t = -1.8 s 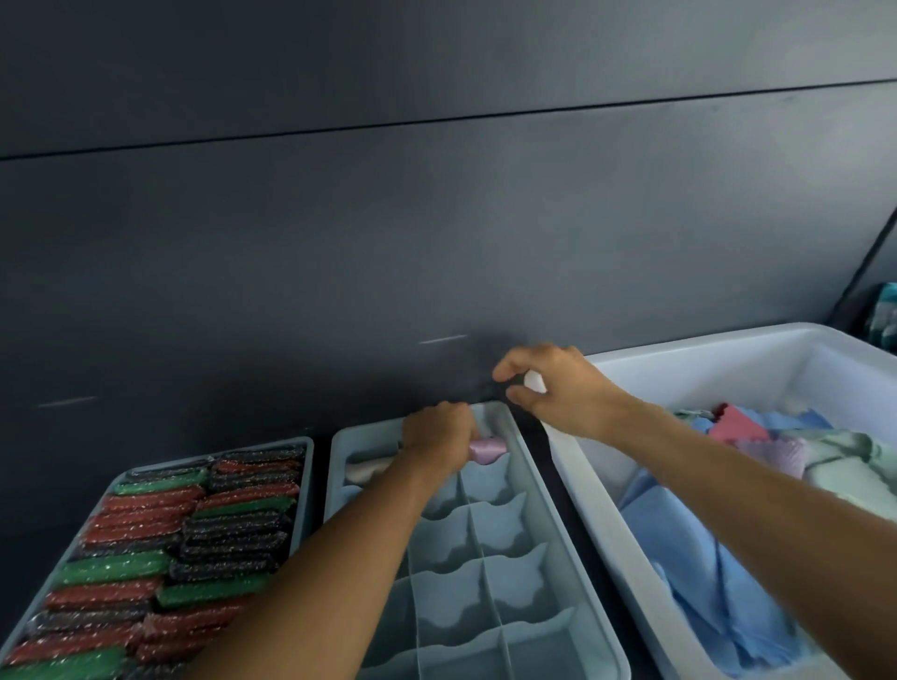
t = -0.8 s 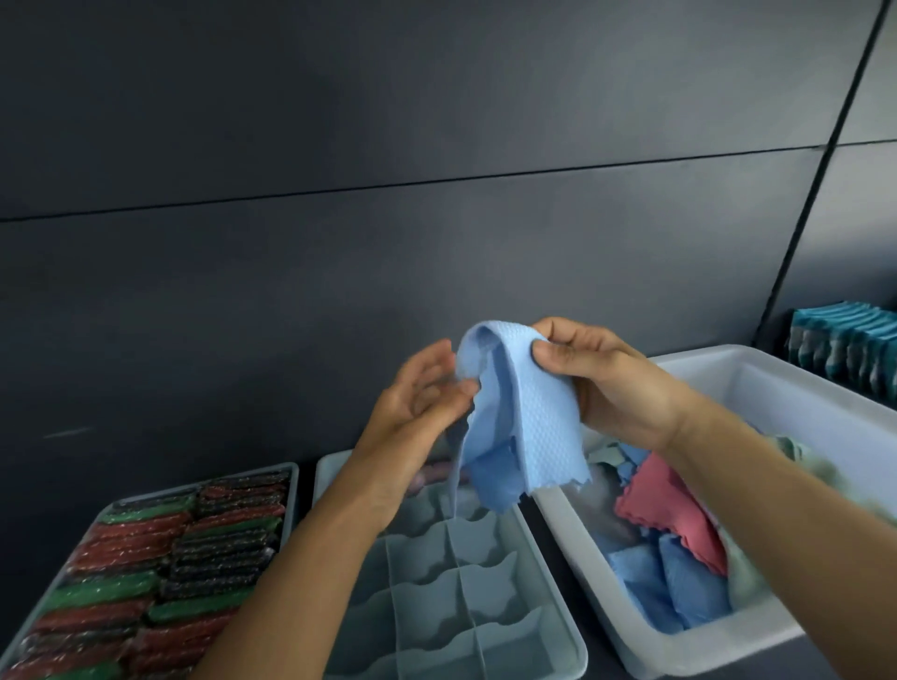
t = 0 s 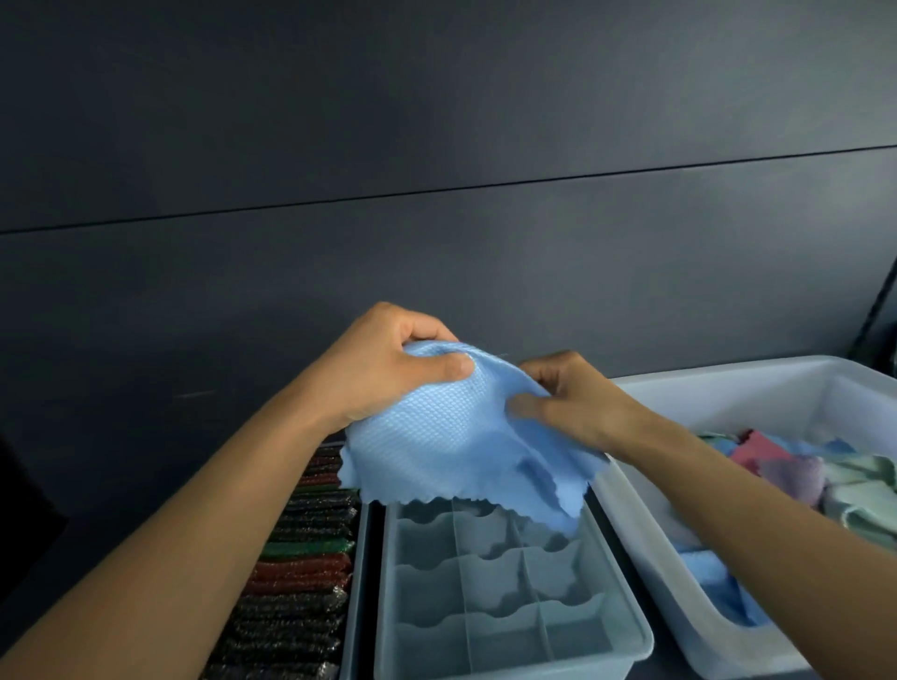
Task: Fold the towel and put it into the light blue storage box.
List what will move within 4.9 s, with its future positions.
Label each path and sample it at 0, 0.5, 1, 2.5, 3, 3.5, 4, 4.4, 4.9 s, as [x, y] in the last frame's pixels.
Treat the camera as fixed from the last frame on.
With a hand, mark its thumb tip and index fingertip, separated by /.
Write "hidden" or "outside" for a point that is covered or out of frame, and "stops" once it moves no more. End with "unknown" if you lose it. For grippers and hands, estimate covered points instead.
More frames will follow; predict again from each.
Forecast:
light blue towel: [462, 435] [496, 389] [549, 433] [509, 408] [521, 415] [503, 368] [505, 376] [514, 396] [512, 402]
left hand: [472, 363]/[467, 368] [388, 352]/[408, 377] [480, 417]/[480, 409] [527, 337]/[522, 317] [502, 316]/[508, 341] [520, 303]/[519, 301] [470, 282]/[503, 298] [473, 292]/[494, 331] [475, 288]/[484, 328]
right hand: [511, 406]/[525, 418] [562, 335]/[545, 339] [525, 373]/[542, 371] [512, 284]/[517, 301] [504, 278]/[514, 303] [504, 299]/[497, 297] [506, 325]/[486, 302] [511, 323]/[493, 313] [516, 311]/[495, 323]

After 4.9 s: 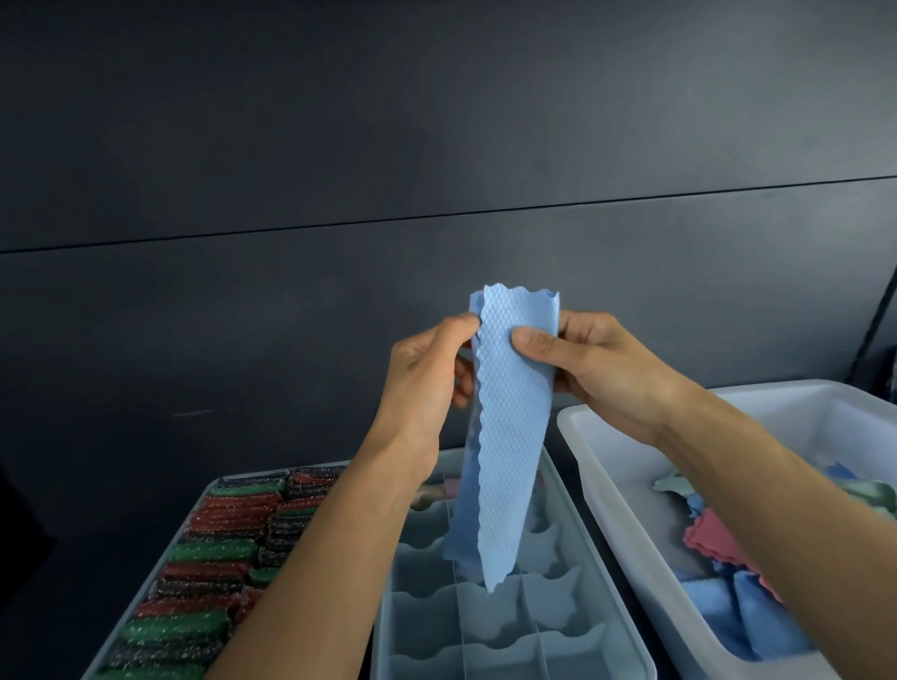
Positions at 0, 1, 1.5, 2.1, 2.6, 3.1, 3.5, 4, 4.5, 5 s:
light blue towel: [510, 428] [486, 454] [468, 455] [482, 424] [478, 449] [428, 454] [415, 485] [417, 522] [429, 529] [429, 529]
pink towel: [719, 540] [719, 540] [719, 540] [719, 540] [719, 540] [719, 540] [719, 540] [719, 540] [719, 540] [773, 540]
left hand: [474, 313]/[483, 351] [471, 409]/[508, 427] [456, 405]/[475, 418] [466, 404]/[469, 403] [472, 431]/[481, 426] [417, 460]/[427, 441] [409, 502]/[408, 467] [413, 524]/[420, 495] [431, 496]/[439, 469] [635, 501]/[642, 474]
right hand: [514, 336]/[494, 347] [493, 401]/[476, 395] [507, 501]/[455, 451] [502, 401]/[488, 398] [523, 422]/[479, 423] [447, 457]/[430, 432] [432, 492]/[424, 465] [432, 525]/[424, 511] [458, 498]/[438, 489] [703, 546]/[692, 538]

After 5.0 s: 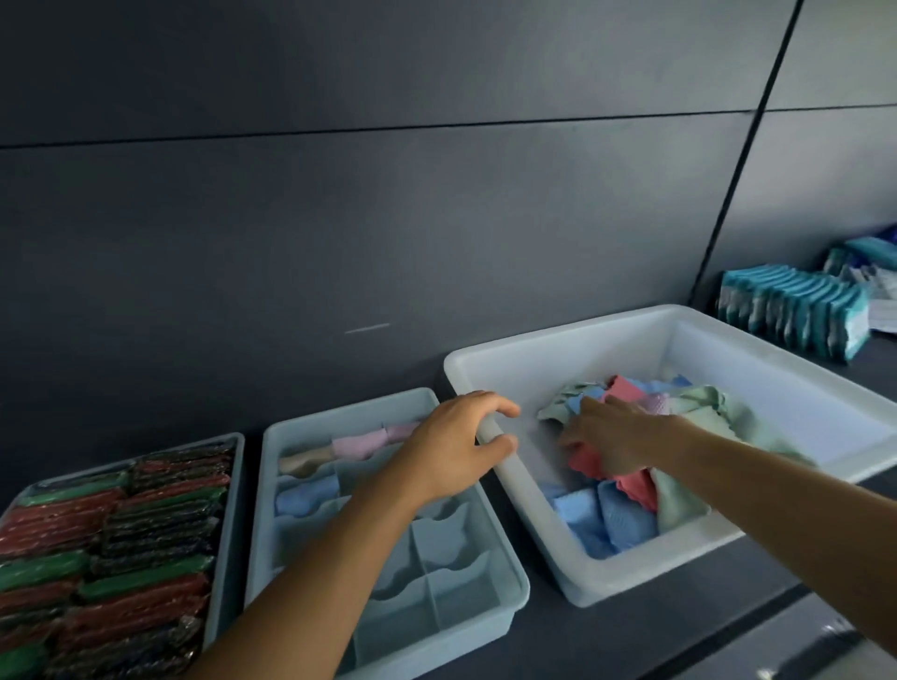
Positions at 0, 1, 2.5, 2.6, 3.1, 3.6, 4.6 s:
pink towel: [624, 449] [407, 329] [325, 387] [324, 388] [375, 360] [339, 431] [346, 374]
left hand: [511, 433]/[519, 406] [355, 250]/[355, 261] [336, 305]/[365, 297] [337, 297]/[377, 293] [421, 359]/[423, 356] [334, 355]/[384, 364] [292, 325]/[373, 356]
right hand: [575, 462]/[567, 456] [432, 204]/[452, 220] [375, 218]/[377, 199] [359, 250]/[369, 230] [369, 205]/[397, 216] [354, 379]/[372, 370] [386, 356]/[381, 364]

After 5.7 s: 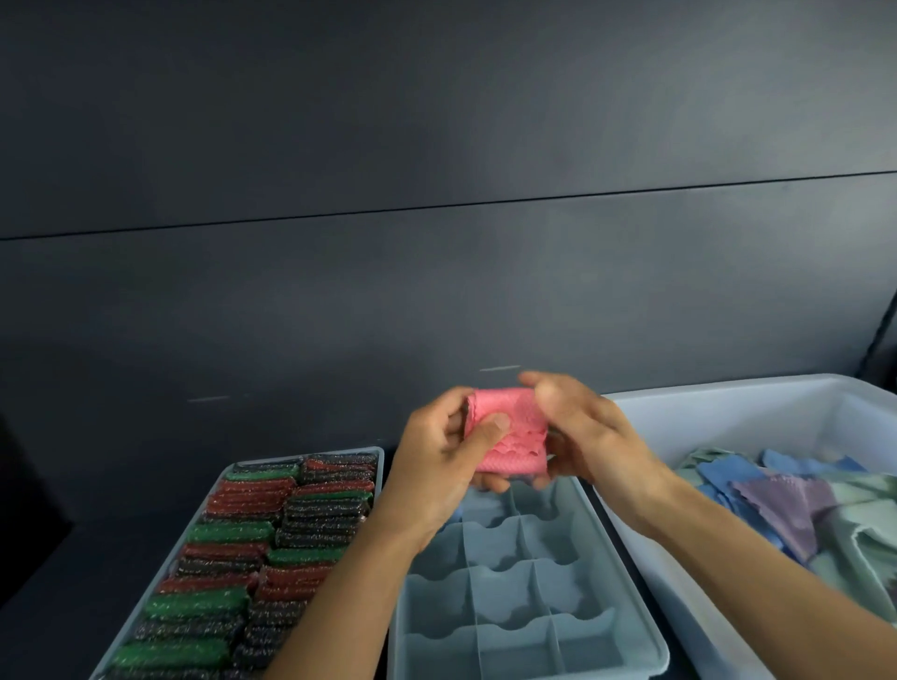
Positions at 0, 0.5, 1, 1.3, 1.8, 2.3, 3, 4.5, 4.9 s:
pink towel: [507, 432] [492, 442] [483, 482] [482, 506] [482, 514] hidden hidden [481, 507] [481, 507]
light blue towel: [736, 491] [736, 491] [736, 491] [736, 491] [736, 491] [736, 491] [705, 475] [511, 425] [494, 393]
left hand: [500, 418]/[502, 407] [461, 427]/[489, 429] [473, 500]/[478, 477] [439, 516]/[448, 504] [434, 513]/[444, 511] [548, 482]/[551, 463] [626, 409]/[605, 368] [491, 277]/[473, 276] [420, 248]/[427, 268]
right hand: [528, 394]/[510, 381] [518, 432]/[492, 427] [491, 491]/[485, 472] [496, 499]/[478, 487] [486, 511]/[484, 497] [691, 435]/[697, 433] [678, 386]/[691, 404] [501, 263]/[541, 321] [494, 287]/[490, 296]

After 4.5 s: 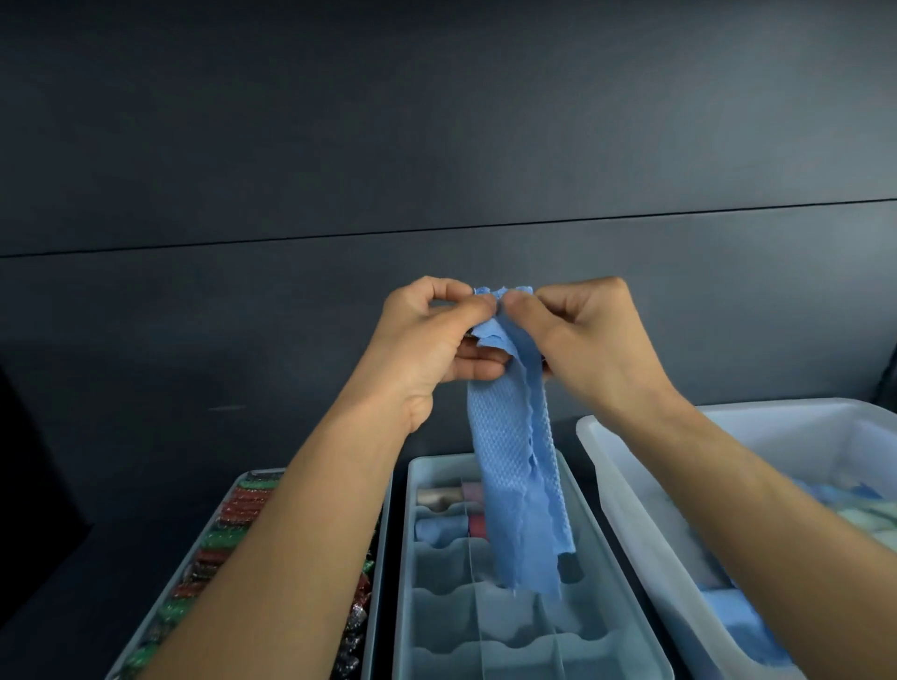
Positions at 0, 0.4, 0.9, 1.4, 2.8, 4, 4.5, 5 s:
light blue towel: [516, 442] [501, 411] [505, 422] [505, 454] [513, 469] [533, 466] [544, 501] [562, 514]
left hand: [500, 299]/[483, 297] [433, 270]/[439, 289] [523, 397]/[482, 449] [478, 419]/[501, 429] [485, 425]/[500, 428] [525, 476]/[527, 447] [547, 519]/[541, 503] [567, 514]/[553, 503]
right hand: [510, 285]/[547, 341] [503, 308]/[499, 317] [514, 312]/[508, 318] [494, 399]/[501, 414] [524, 436]/[508, 422] [545, 456]/[532, 450] [557, 487]/[537, 448] [608, 446]/[593, 437]

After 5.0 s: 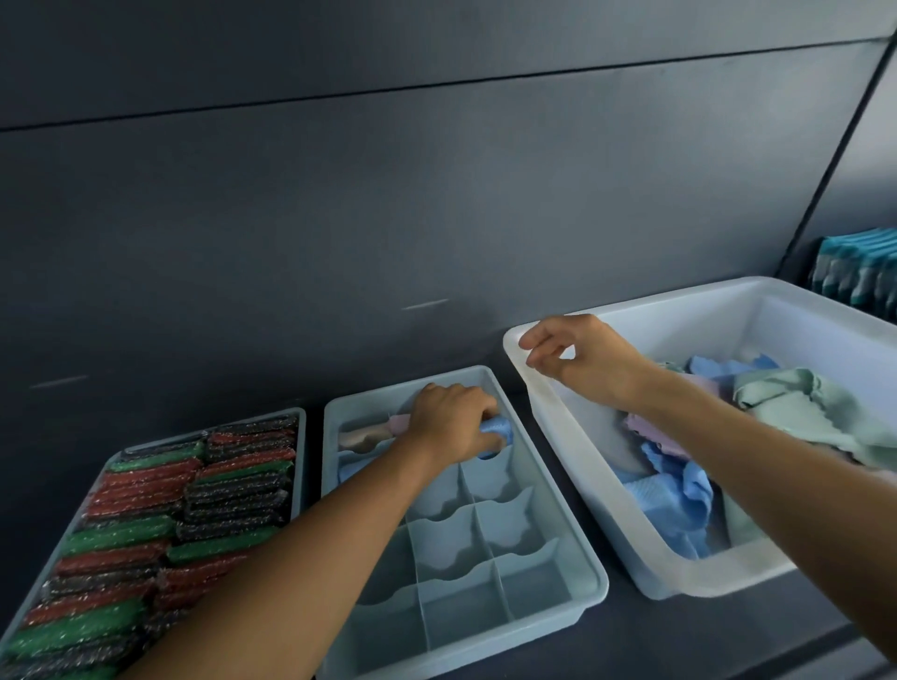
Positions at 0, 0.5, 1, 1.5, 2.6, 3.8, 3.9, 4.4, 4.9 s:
light blue towel: [495, 430] [494, 439] [486, 442] [479, 461] stops
light blue towel: [673, 502] [673, 502] [635, 385] [507, 324] [418, 390] [434, 403] [427, 414] [412, 407] [454, 385]
left hand: [500, 431]/[485, 422] [488, 438]/[484, 428] [460, 441]/[482, 437] [440, 310]/[470, 311] [429, 269]/[416, 263] [416, 362]/[450, 373] [402, 366]/[433, 373] [395, 347]/[421, 355] [441, 342]/[455, 355]
right hand: [537, 358]/[520, 350] [649, 508]/[608, 488] [618, 335]/[621, 337] [509, 273]/[508, 290] [421, 320]/[388, 283] [429, 360]/[445, 353] [453, 390]/[432, 383] [463, 435]/[405, 402] [452, 342]/[446, 355]

